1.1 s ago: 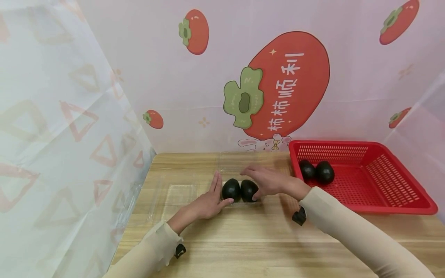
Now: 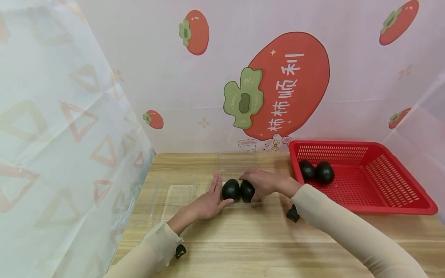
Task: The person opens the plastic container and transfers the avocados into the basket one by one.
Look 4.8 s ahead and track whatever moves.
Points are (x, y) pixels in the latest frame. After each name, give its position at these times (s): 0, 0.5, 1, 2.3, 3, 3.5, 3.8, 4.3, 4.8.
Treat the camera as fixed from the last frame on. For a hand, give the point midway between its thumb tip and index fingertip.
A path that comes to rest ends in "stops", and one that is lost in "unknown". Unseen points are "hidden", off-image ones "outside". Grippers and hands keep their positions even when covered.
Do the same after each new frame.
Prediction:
dark green avocado: (248, 191) (247, 191) (246, 191) (247, 188) (249, 183) (249, 180) (249, 179) (252, 175) (258, 172)
right hand: (246, 192) (245, 193) (244, 195) (243, 192) (245, 188) (243, 184) (243, 183) (246, 179) (250, 175)

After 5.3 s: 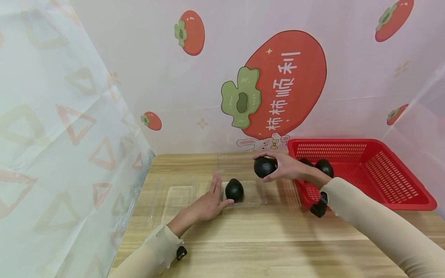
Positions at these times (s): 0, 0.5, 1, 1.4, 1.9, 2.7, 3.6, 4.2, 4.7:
dark green avocado: (265, 167) (274, 164) (283, 161) (289, 160) (297, 159) (312, 159) (327, 158) (334, 155) (340, 156)
right hand: (259, 171) (268, 167) (276, 164) (282, 163) (290, 162) (306, 162) (320, 160) (328, 159) (335, 159)

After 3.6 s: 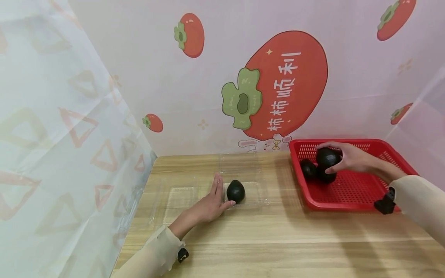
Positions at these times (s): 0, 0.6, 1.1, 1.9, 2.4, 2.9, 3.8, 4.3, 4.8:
dark green avocado: (329, 158) (336, 156) (343, 157) (344, 162) (343, 165) (342, 167) (343, 169) (344, 171) (345, 174)
right hand: (322, 161) (331, 159) (338, 160) (341, 166) (340, 169) (342, 172) (342, 171) (341, 167) (340, 163)

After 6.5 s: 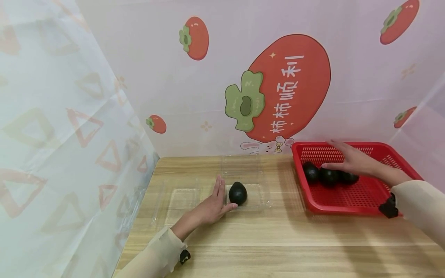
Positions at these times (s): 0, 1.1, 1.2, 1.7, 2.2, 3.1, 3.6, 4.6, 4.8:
right hand: (327, 154) (319, 156) (318, 157) (312, 158) (305, 161) (288, 169) (278, 175) (257, 185) (254, 187)

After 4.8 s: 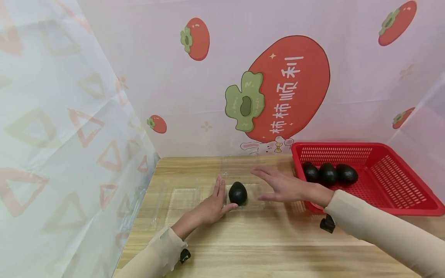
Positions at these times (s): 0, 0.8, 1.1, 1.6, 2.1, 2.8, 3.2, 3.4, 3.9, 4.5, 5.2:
right hand: (254, 187) (246, 189) (242, 191) (237, 192) (234, 193) (233, 195) (237, 197) (238, 197) (237, 197) (236, 196) (235, 190)

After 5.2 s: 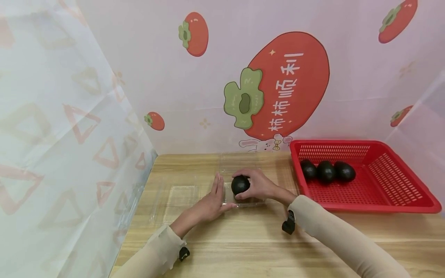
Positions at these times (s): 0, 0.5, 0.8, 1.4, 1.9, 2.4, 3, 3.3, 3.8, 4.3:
dark green avocado: (241, 186) (241, 185) (241, 184) (244, 181) (247, 180) (252, 178) (261, 174) (266, 172) (273, 169) (280, 169)
right hand: (234, 188) (234, 187) (234, 186) (237, 183) (240, 181) (245, 179) (253, 176) (259, 174) (267, 171) (274, 171)

